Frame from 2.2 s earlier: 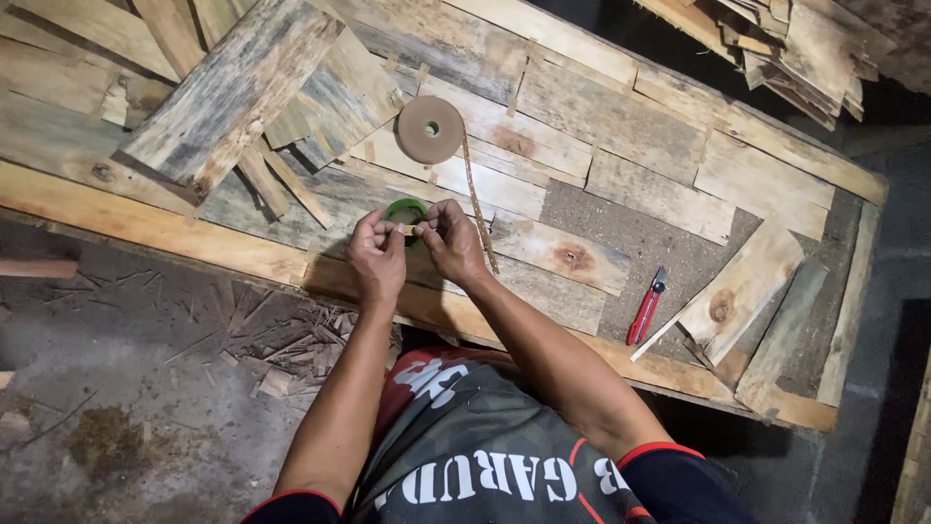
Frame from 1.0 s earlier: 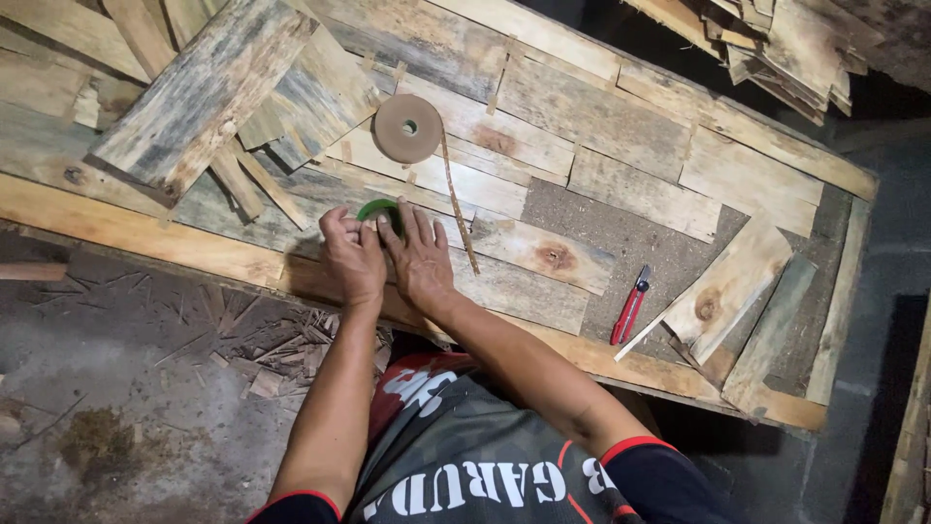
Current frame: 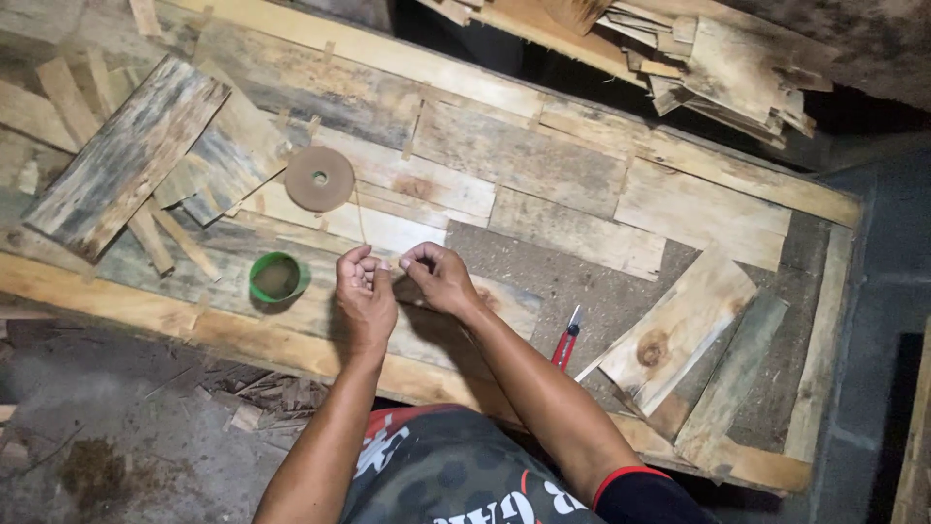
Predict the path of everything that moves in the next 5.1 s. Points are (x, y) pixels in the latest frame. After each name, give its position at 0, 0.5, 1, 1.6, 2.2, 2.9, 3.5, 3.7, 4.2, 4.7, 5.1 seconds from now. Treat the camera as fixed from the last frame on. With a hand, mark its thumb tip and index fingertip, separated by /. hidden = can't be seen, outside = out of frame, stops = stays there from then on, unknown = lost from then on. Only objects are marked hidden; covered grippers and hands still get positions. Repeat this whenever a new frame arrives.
short piece of brown paper tape: (391, 263) (513, 190) (554, 120) (547, 128) (551, 132) (547, 129) (551, 119) (549, 121) stops
left hand: (384, 263)/(369, 248) (468, 221)/(455, 203) (467, 211)/(457, 197) (509, 191)/(506, 168) (531, 150)/(545, 134) (528, 146)/(545, 132) (534, 148)/(540, 140) (532, 149)/(541, 139) (529, 154)/(542, 116) (513, 193)/(512, 157) (475, 292)/(462, 254)
right hand: (404, 264)/(405, 263) (526, 184)/(526, 184) (563, 118)/(564, 126) (553, 127)/(559, 134) (552, 129)/(558, 139) (550, 130)/(559, 141) (555, 118)/(572, 127) (547, 124)/(572, 130) stops

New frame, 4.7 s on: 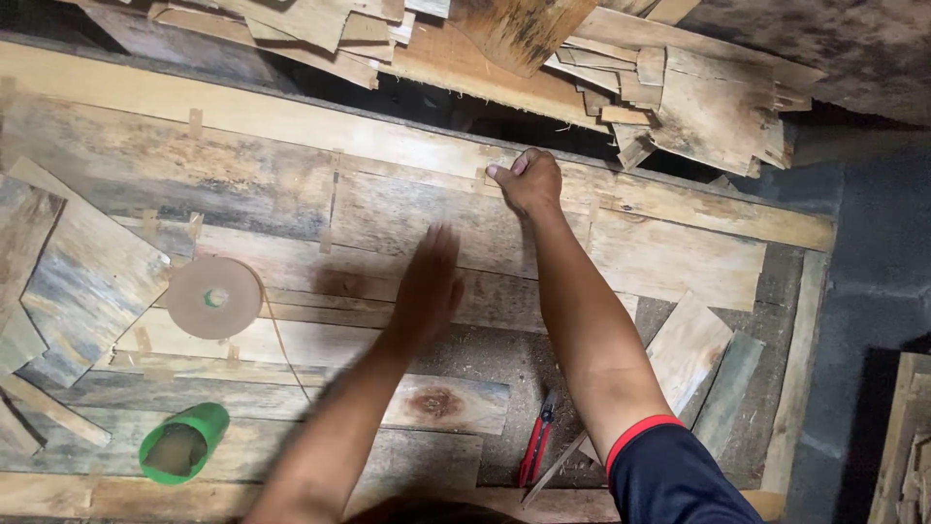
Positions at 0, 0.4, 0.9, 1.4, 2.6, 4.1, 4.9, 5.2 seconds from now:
short piece of brown paper tape: (490, 173) (485, 169) (480, 170) (480, 173) (481, 176) (478, 177) (476, 169) (470, 170)
left hand: (457, 279)/(450, 238) (428, 413)/(407, 372) (378, 459)/(354, 426) (376, 455)/(355, 417) stops
right hand: (490, 172)/(520, 179) (487, 165)/(515, 172) (484, 166)/(516, 171) (481, 171)/(515, 168) (484, 172)/(515, 163) (482, 173)/(518, 157) (480, 165)/(513, 157) (473, 161)/(516, 149)

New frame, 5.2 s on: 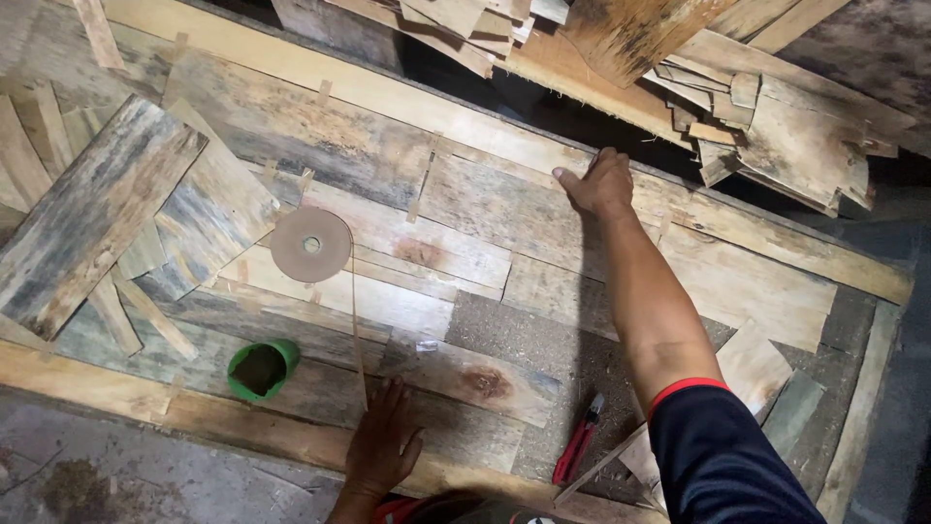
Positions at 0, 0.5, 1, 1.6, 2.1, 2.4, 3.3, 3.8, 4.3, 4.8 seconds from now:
short piece of brown paper tape: (557, 175) (564, 176) (564, 176) (564, 176) (565, 167) (573, 162) hidden hidden hidden hidden
left hand: (421, 434)/(408, 390) (421, 433)/(407, 392) (421, 435)/(412, 398) (420, 422)/(405, 382) (425, 418)/(409, 378) (426, 411)/(411, 370) (420, 393)/(410, 357) (393, 454)/(390, 418) (333, 476)/(314, 439) (389, 457)/(394, 451)
right hand: (556, 174)/(598, 168) (564, 175)/(598, 177) (576, 170)/(596, 174) (568, 163)/(597, 156) (563, 166)/(601, 154) (561, 179)/(597, 154) (424, 491)/(422, 483) (454, 494)/(457, 485) (571, 424)/(596, 416) (583, 426)/(602, 415)

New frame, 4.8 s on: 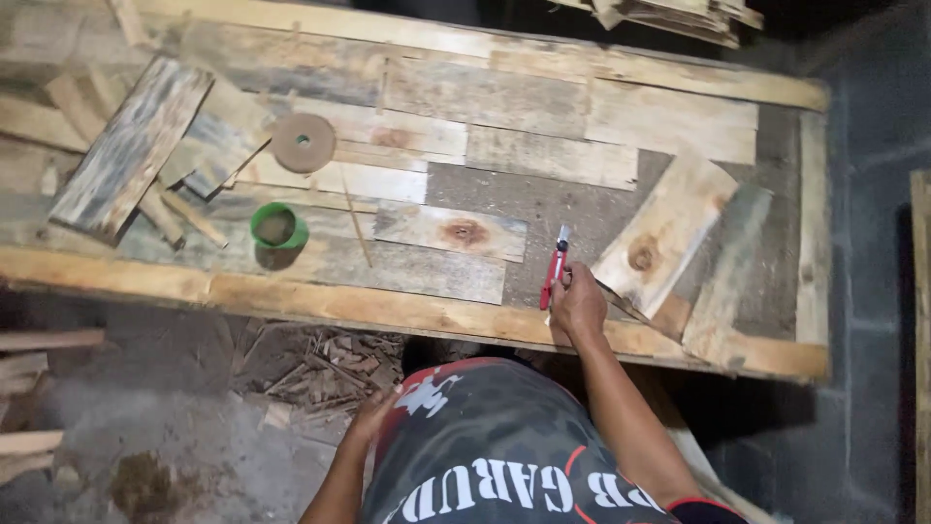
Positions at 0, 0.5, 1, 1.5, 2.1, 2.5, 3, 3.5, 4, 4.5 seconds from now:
short piece of brown paper tape: hidden hidden hidden hidden hidden (321, 242) (298, 241) (287, 236) (299, 233) (287, 235)
short rectangular veneer strip with a reddish knot: (451, 231) (438, 231) (440, 226) (434, 226) stops
left hand: (398, 388)/(403, 393) (395, 377)/(386, 373) (333, 369)/(327, 361) (330, 344)/(322, 333) (325, 269)/(324, 256) (311, 239)/(312, 239) (289, 242)/(292, 245) (287, 235)/(272, 238) (305, 232)/(285, 238) (284, 236)/(267, 228)
right hand: (552, 282)/(566, 272) (463, 247)/(459, 241) (423, 214)/(414, 206) (421, 216)/(414, 211) (359, 221)/(356, 223) (318, 227)/(320, 227) (307, 239)/(308, 238) (294, 230)/(300, 213) (297, 232)/(307, 217) (294, 230)/(297, 216)

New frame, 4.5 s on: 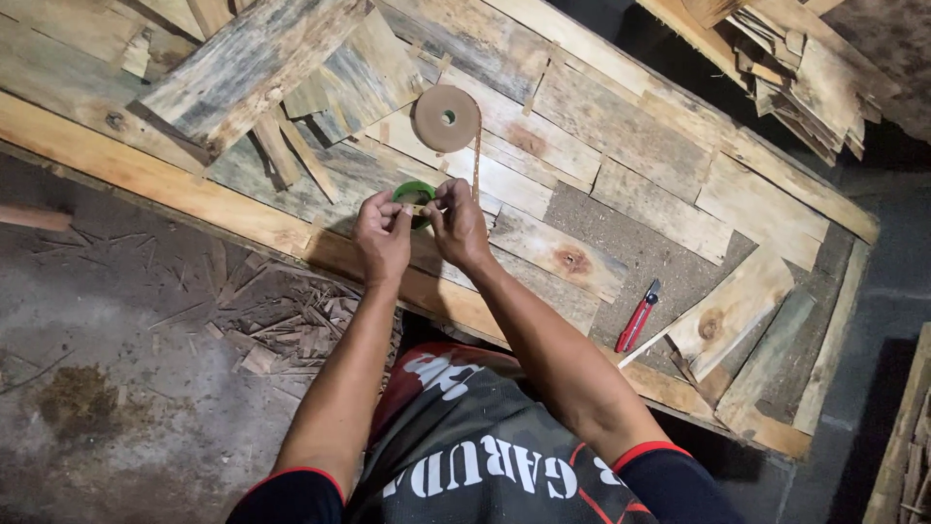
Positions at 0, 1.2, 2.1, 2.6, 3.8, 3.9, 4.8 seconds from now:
short piece of brown paper tape: (415, 210) (400, 205) (564, 225) (634, 277) stops
left hand: (408, 208)/(390, 191) (397, 206)/(379, 187) (494, 251)/(491, 243) (501, 264)/(496, 228) (498, 268)/(493, 234) (498, 267)/(493, 235) (504, 272)/(505, 242)
right hand: (426, 208)/(439, 196) (427, 230)/(422, 198) (563, 232)/(563, 227) (606, 298)/(643, 280) (605, 297)/(634, 278) stops

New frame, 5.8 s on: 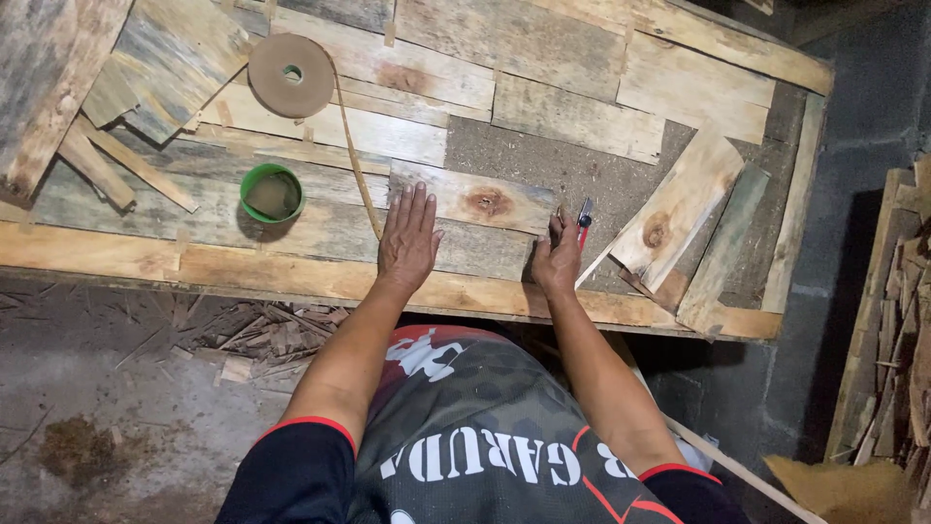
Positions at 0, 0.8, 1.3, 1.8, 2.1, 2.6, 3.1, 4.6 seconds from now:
short piece of brown paper tape: (563, 201) (566, 205) (573, 206) (576, 208) (573, 206) (573, 207) (570, 206) (391, 163)
left hand: (442, 233)/(430, 195) (440, 232)/(429, 194) (440, 231)/(430, 193) (438, 231)/(429, 193) (438, 229)/(426, 193) (436, 231)/(424, 195) (435, 233)/(424, 195) (438, 234)/(423, 216)
right hand: (543, 237)/(564, 208) (547, 222)/(565, 205) (548, 221)/(573, 203) (546, 221)/(576, 203) (544, 220)/(571, 201) (545, 219)/(573, 202) (546, 218)/(571, 202) (396, 155)/(400, 157)

